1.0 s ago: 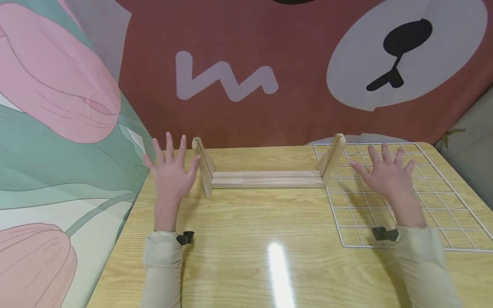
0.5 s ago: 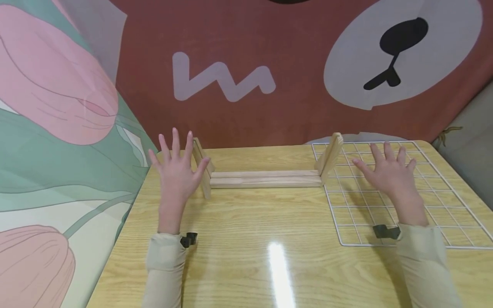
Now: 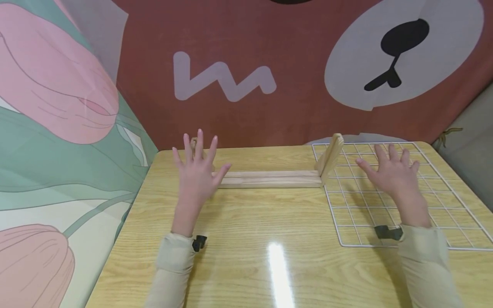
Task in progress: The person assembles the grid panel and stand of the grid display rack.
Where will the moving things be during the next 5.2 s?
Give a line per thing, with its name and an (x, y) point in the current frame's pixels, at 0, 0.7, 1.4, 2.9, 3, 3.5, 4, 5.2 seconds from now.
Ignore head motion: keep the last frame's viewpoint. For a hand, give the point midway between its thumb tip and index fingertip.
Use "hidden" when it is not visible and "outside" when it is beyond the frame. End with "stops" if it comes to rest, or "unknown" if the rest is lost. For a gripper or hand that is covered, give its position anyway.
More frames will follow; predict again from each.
left hand: (225, 151) (265, 166) (285, 178) (328, 200) (330, 201) (336, 206) (342, 210) (344, 206)
right hand: (371, 152) (380, 152) (391, 153) (414, 156) (416, 157) (423, 161) (426, 166) (442, 177)

